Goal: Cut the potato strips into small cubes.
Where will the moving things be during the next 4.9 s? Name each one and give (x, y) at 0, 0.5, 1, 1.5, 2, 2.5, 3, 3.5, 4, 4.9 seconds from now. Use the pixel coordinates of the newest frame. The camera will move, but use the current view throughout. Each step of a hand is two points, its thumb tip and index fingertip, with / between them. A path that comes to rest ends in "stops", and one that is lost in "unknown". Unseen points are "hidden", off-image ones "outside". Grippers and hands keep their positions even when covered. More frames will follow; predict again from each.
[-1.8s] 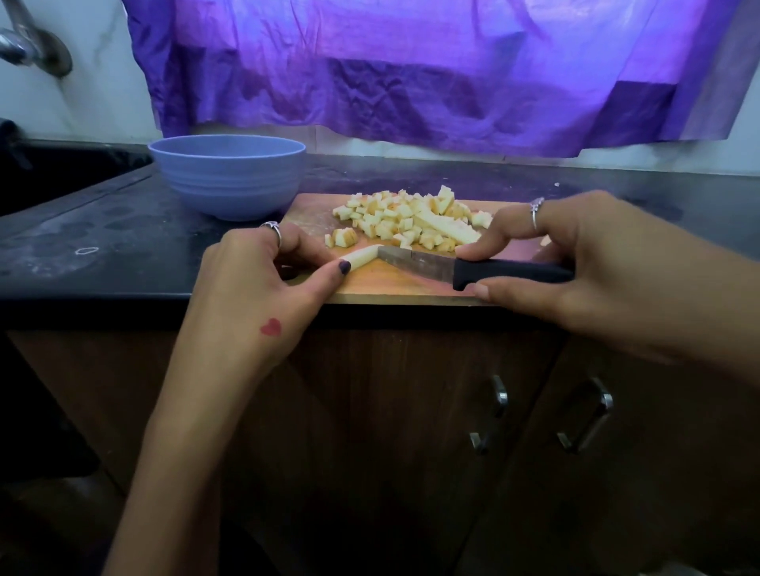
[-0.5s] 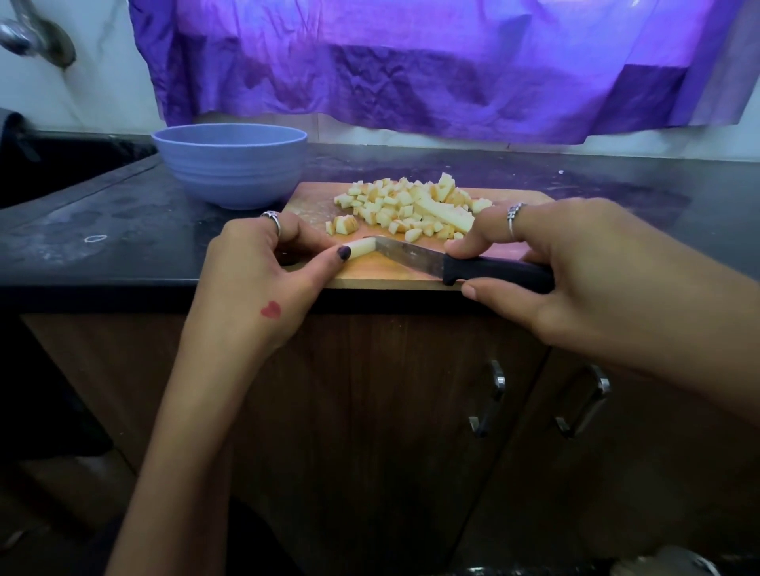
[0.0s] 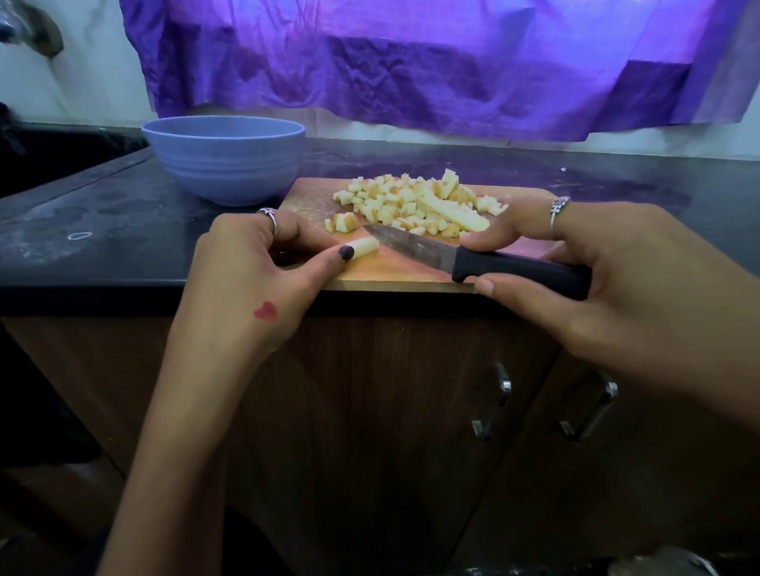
black-handled knife: (458, 262) (461, 259) (446, 262) (460, 263) (443, 262) (434, 250) (424, 265) (428, 277) (428, 272) (439, 219)
right hand: (461, 279)/(454, 252) (457, 284)/(453, 264) (464, 289)/(437, 257) (476, 289)/(452, 256) (457, 291)/(433, 262) (444, 271)/(431, 241) (434, 288)/(418, 259) (443, 299)/(414, 263) (434, 292)/(423, 260) (440, 241)/(424, 198)

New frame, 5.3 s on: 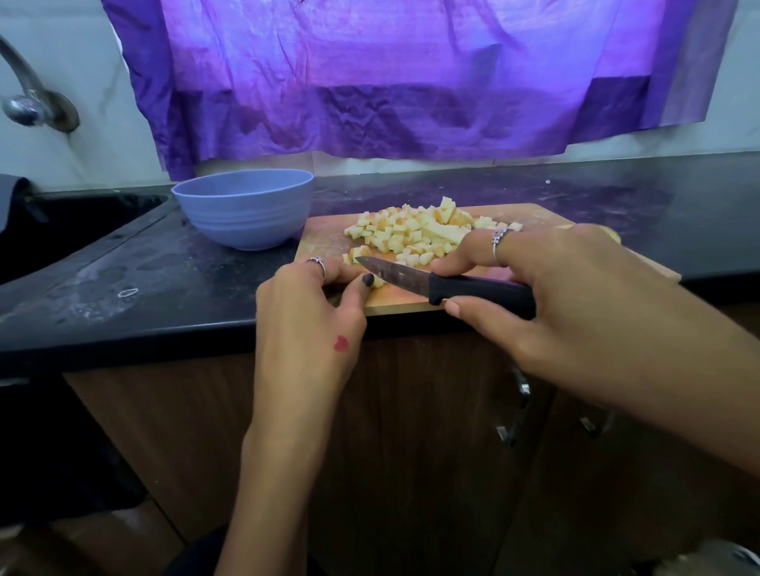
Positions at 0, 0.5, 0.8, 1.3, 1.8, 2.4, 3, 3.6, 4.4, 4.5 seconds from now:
black-handled knife: (433, 286) (422, 296) (412, 291) (475, 245) (483, 277) (560, 160) (578, 185) (515, 234) (480, 275) (481, 278)
potato strip: (448, 233) (448, 233) (448, 233) (448, 233) (448, 233) (448, 233) (466, 238) (392, 277) stops
left hand: (367, 266)/(370, 262) (359, 263)/(363, 271) (357, 262)/(353, 264) (363, 267)/(357, 271) (379, 228)/(372, 235) (408, 228)/(461, 197) (447, 238)/(471, 224) (396, 265)/(398, 240) (372, 291)/(367, 287) (373, 290)/(369, 285)
right hand: (431, 304)/(407, 269) (418, 309)/(402, 268) (409, 301)/(396, 270) (485, 254)/(481, 228) (506, 275)/(499, 254) (581, 166)/(579, 181) (598, 192)/(598, 200) (540, 248)/(504, 216) (484, 248)/(510, 314) (484, 251)/(511, 315)

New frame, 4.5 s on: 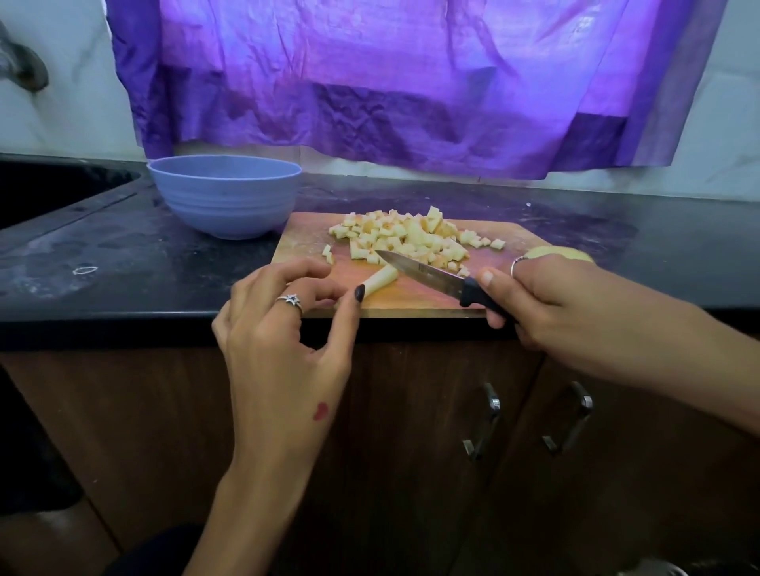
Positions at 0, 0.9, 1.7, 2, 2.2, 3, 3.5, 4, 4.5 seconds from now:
black-handled knife: (465, 290) (470, 266) (454, 282) (456, 284) (479, 265) (423, 285) (446, 284) (421, 285) (430, 286)
right hand: (472, 263)/(492, 329) (481, 229)/(479, 288) (454, 252)/(491, 315) (450, 248)/(472, 286) (471, 248)/(511, 301) (419, 266)/(452, 308) (439, 261)/(490, 318) (416, 258)/(458, 304) (420, 259)/(456, 318)

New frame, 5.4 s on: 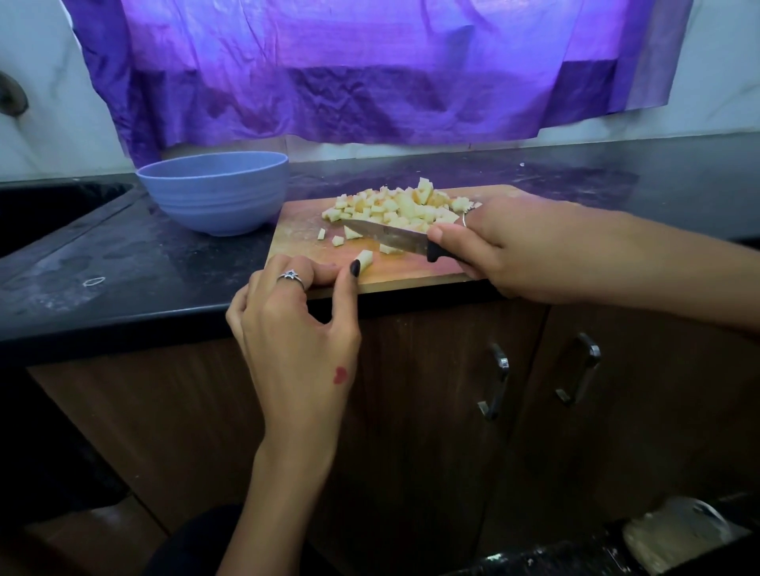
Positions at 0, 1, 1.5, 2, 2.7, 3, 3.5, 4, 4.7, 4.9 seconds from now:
black-handled knife: (431, 246) (402, 258) (434, 258) (417, 261) (386, 256) (414, 232) (392, 262) (404, 237) (380, 269) (388, 262)
potato strip: (362, 260) (358, 263) (364, 258) (356, 264) (355, 260) (355, 260) (351, 262) (352, 262) (347, 267) (348, 269)
left hand: (353, 265)/(346, 278) (352, 265)/(347, 278) (357, 259)/(348, 278) (346, 266)/(351, 257) (345, 254)/(349, 258) (349, 249)/(345, 255) (343, 246)/(342, 248) (347, 249)/(343, 243) (337, 253)/(336, 251) (338, 253)/(340, 255)
right hand: (423, 220)/(479, 272) (398, 231)/(441, 269) (446, 225)/(446, 272) (410, 235)/(454, 290) (398, 253)/(390, 253) (440, 230)/(407, 248) (408, 252)/(401, 281) (413, 226)/(420, 268) (396, 260)/(381, 266) (402, 265)/(381, 260)

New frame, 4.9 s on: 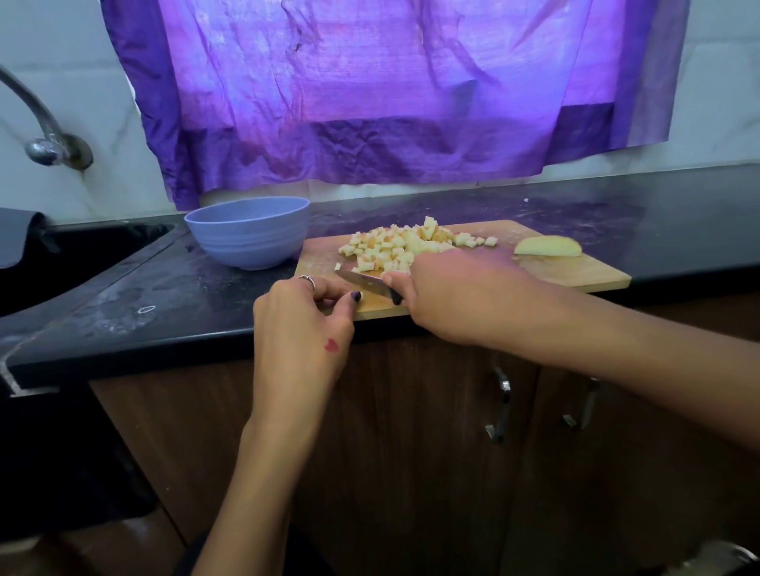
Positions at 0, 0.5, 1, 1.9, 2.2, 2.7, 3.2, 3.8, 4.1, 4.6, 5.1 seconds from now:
black-handled knife: (393, 291) (392, 294) (387, 301) (466, 250) (470, 279) (441, 247) (506, 183) (619, 198) (633, 198) (634, 196) (639, 190)
large potato slice: (547, 247) (547, 247) (547, 247) (547, 247) (547, 247) (547, 247) (547, 247) (547, 247) (541, 246) (557, 254) (480, 226)
left hand: (351, 284)/(352, 285) (342, 295)/(346, 282) (348, 308)/(349, 290) (369, 286)/(367, 269) (335, 266)/(346, 248) (322, 270)/(312, 235) (339, 264)/(312, 242) (520, 220)/(543, 214) (549, 245)/(551, 238) (562, 254)/(555, 250) (501, 240)/(485, 223)
right hand: (405, 293)/(387, 289) (382, 269)/(426, 311) (399, 302)/(406, 307) (462, 247)/(483, 268) (479, 266)/(464, 273) (443, 230)/(442, 234) (518, 163)/(528, 204) (632, 193)/(608, 213) (645, 194)/(621, 215) (648, 193)/(621, 215) (665, 178)/(641, 193)

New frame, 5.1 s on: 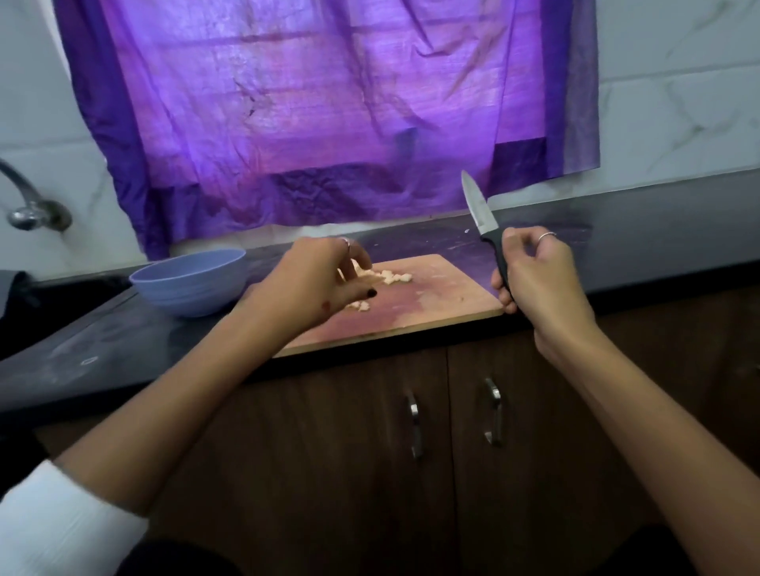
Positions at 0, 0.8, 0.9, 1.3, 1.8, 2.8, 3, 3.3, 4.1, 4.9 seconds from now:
black-handled knife: (492, 235) (494, 271) (481, 276) (483, 294) (478, 290) (463, 282) (461, 283) (482, 290) (480, 300) (493, 305)
large potato slice: (361, 274) (437, 299) (440, 299) (443, 295) (445, 295) (445, 296) (445, 297) (448, 297) (455, 304) (440, 294)
left hand: (380, 285)/(370, 271) (449, 302)/(434, 279) (451, 297)/(430, 273) (463, 292)/(439, 287) (463, 294)/(442, 274) (461, 296)/(440, 300) (463, 296)/(437, 301) (461, 297)/(438, 303) (461, 300)/(435, 299) (451, 298)/(438, 299)
right hand: (506, 225)/(496, 238) (500, 259)/(493, 270) (486, 267)/(480, 277) (486, 289)/(462, 281) (482, 279)/(462, 282) (461, 270)/(498, 296) (460, 272)/(500, 291) (475, 279)/(519, 299) (488, 298)/(512, 312) (490, 308)/(524, 322)

